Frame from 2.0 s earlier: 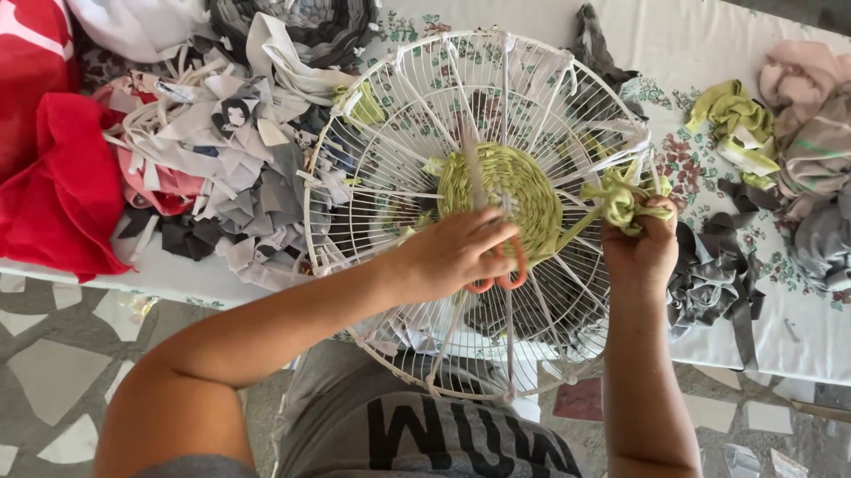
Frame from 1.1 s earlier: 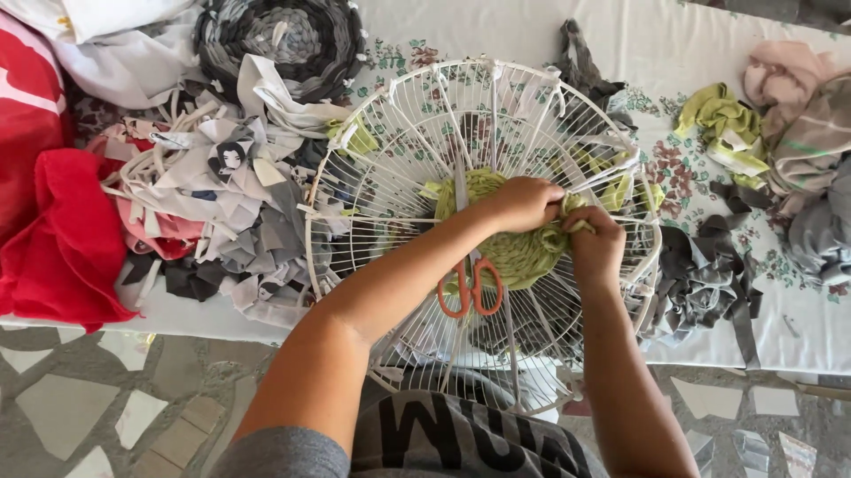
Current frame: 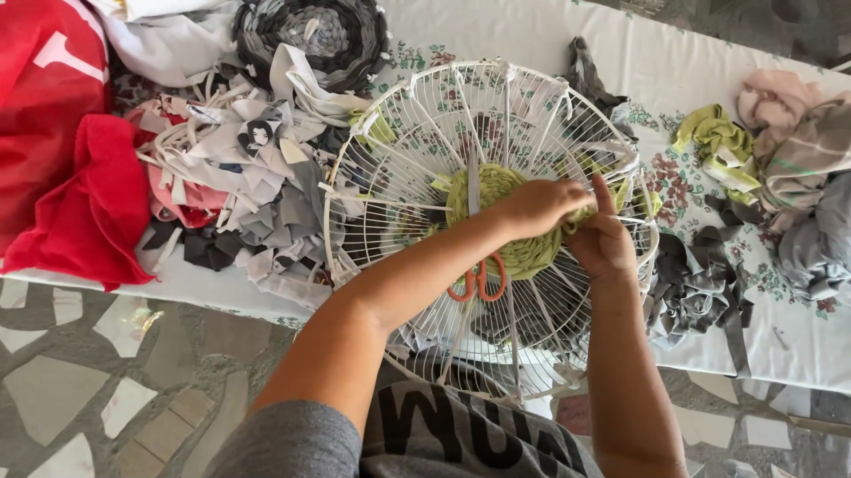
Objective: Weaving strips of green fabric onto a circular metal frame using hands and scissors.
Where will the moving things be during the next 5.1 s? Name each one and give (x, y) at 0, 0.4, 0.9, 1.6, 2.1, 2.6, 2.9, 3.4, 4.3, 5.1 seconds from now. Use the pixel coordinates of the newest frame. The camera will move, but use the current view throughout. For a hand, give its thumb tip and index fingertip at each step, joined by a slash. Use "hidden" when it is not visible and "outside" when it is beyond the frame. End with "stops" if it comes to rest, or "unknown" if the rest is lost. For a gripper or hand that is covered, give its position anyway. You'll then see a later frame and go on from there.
orange-handled scissors: (476, 247) (476, 247) (476, 247) (476, 247) (476, 247) (476, 247) (476, 247) (476, 247) (488, 266) (526, 315)
bunch of green fabric strip: (580, 210) (567, 144) (565, 151) (562, 119) (537, 148) (518, 151) (493, 118) (446, 132) (431, 139) (429, 179)
left hand: (567, 207)/(588, 204) (565, 153)/(566, 128) (571, 169)/(575, 135) (547, 124)/(547, 110) (513, 163)/(521, 155) (513, 158)/(524, 139) (492, 121)/(494, 101) (461, 140)/(450, 131) (436, 152)/(421, 149) (450, 195)/(448, 180)
right hand: (580, 217)/(592, 174) (577, 214)/(576, 215) (549, 158)/(558, 149) (560, 128)/(564, 104) (540, 156)/(541, 135) (538, 152)/(531, 142) (545, 174)/(534, 162) (536, 184)/(533, 181) (486, 273)/(466, 230) (519, 173)/(519, 157)

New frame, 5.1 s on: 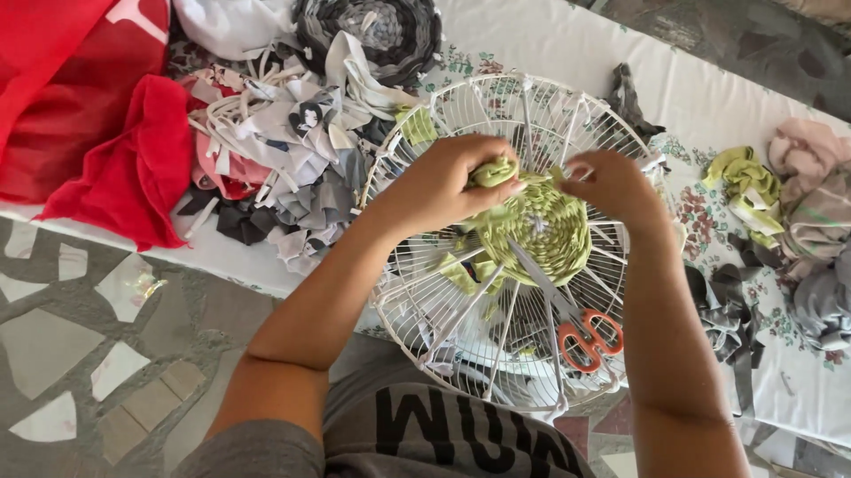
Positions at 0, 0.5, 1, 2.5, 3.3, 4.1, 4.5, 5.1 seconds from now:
orange-handled scissors: (566, 311) (566, 311) (566, 311) (566, 311) (566, 311) (566, 311) (566, 311) (648, 307)
bunch of green fabric strip: (495, 173) (552, 251) (534, 234) (543, 240) (542, 241) (540, 244) (537, 241) (541, 236)
left hand: (514, 191)/(513, 176) (543, 265)/(567, 252) (533, 180)/(533, 159) (559, 179)/(566, 171) (556, 180)/(560, 168) (557, 197)/(561, 184) (554, 193)/(556, 187) (549, 194)/(553, 191)
right hand: (566, 180)/(567, 164) (576, 151)/(569, 149) (524, 158)/(538, 159) (581, 184)/(584, 180) (581, 186)/(573, 180) (569, 190)/(571, 192) (594, 246)/(589, 235) (664, 342)/(649, 300)

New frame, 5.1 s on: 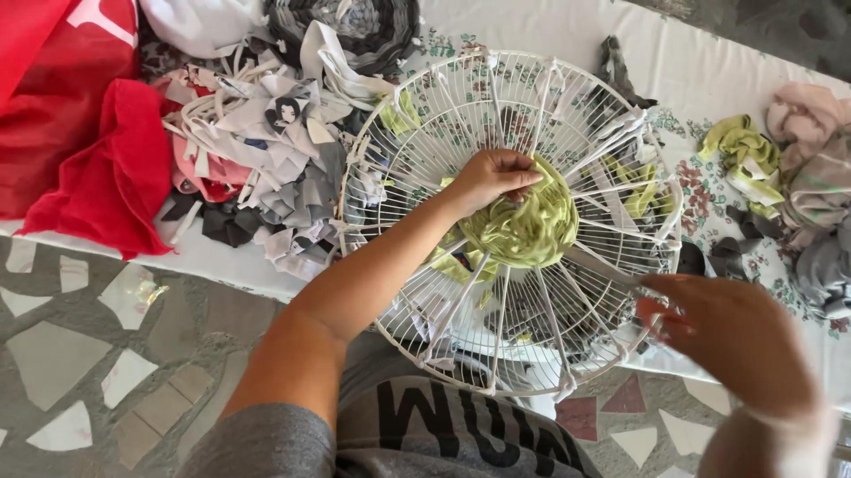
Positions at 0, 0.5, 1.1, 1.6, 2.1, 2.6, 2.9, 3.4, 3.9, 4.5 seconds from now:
orange-handled scissors: (636, 288) (578, 207) (568, 211) (570, 211) (571, 211) (569, 210) (569, 209) (567, 207) stops
right hand: (657, 322)/(640, 281) (590, 233)/(587, 190) (578, 247)/(573, 204) (581, 249)/(576, 204) (580, 248)/(577, 205) (579, 247)/(575, 205) (576, 247)/(573, 206) (571, 245)/(572, 204) (565, 241)/(572, 203) (560, 243)/(569, 199)

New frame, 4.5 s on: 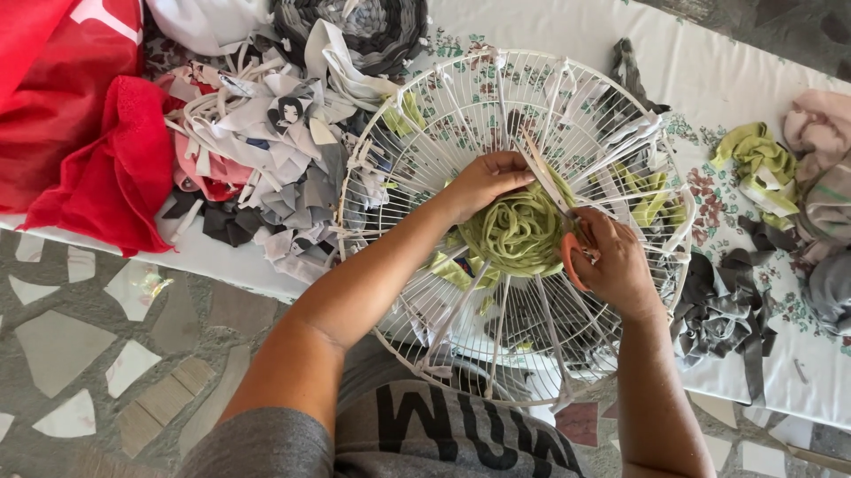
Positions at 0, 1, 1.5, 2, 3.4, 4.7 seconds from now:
orange-handled scissors: (569, 218) (580, 263) (587, 265) stops
left hand: (534, 182)/(532, 173) (532, 172)/(530, 183) (542, 172)/(539, 182) (528, 184)/(516, 201) (512, 188)/(512, 174) (507, 195)/(509, 188)
right hand: (566, 251)/(576, 207) (582, 280)/(594, 260) (548, 189)/(553, 182) (526, 193)/(529, 198) (540, 235)/(530, 220) (627, 202)/(640, 194)

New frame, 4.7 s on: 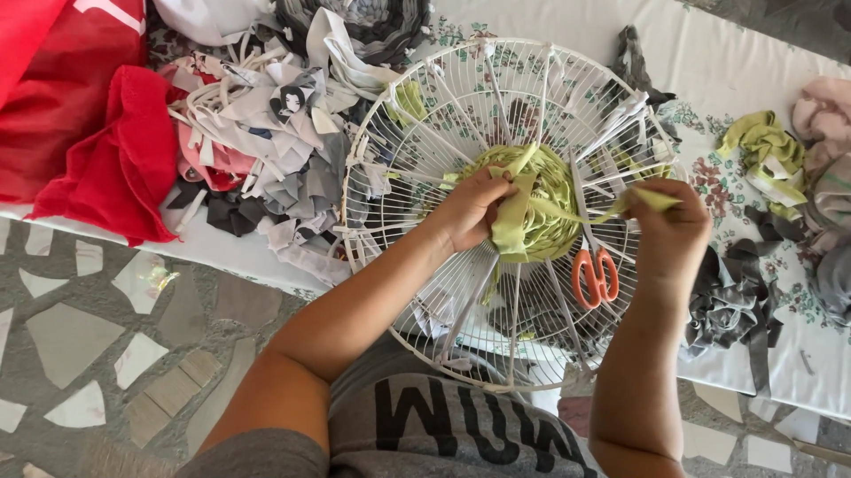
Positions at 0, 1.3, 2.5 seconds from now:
bunch of green fabric strip: (535, 215) (521, 252) (525, 229)
left hand: (513, 191)/(516, 184) (522, 179)/(532, 179) (529, 210)/(535, 175)
right hand: (638, 198)/(651, 190) (517, 329)/(486, 333) (549, 187)/(551, 198)

